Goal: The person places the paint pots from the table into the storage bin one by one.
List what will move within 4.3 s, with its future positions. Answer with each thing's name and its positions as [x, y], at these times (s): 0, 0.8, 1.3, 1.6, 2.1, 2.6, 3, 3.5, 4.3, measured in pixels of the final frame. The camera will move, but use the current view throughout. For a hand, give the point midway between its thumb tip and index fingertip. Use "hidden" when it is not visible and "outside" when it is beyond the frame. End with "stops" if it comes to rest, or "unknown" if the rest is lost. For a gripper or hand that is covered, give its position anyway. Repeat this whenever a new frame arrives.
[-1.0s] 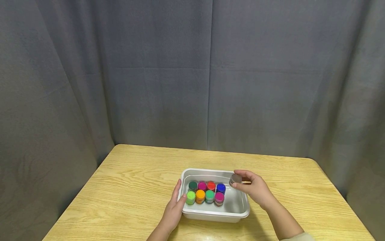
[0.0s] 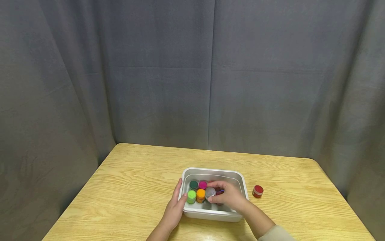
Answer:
gray-lidded paint pot: [210, 193] [206, 200] [207, 203] stops
right hand: [207, 189] [204, 196] [204, 196] [205, 193] [215, 184] [231, 177] [243, 174] [252, 178] [253, 184]

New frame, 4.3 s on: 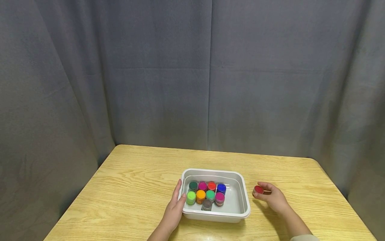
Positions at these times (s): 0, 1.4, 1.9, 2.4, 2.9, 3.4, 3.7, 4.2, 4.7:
dark red paint pot: [258, 191] [255, 182] [244, 178] [230, 183] [220, 193] [217, 199] [215, 201] [214, 202] [214, 205]
right hand: [253, 185] [250, 177] [239, 174] [226, 179] [218, 189] [215, 197] [213, 199] stops

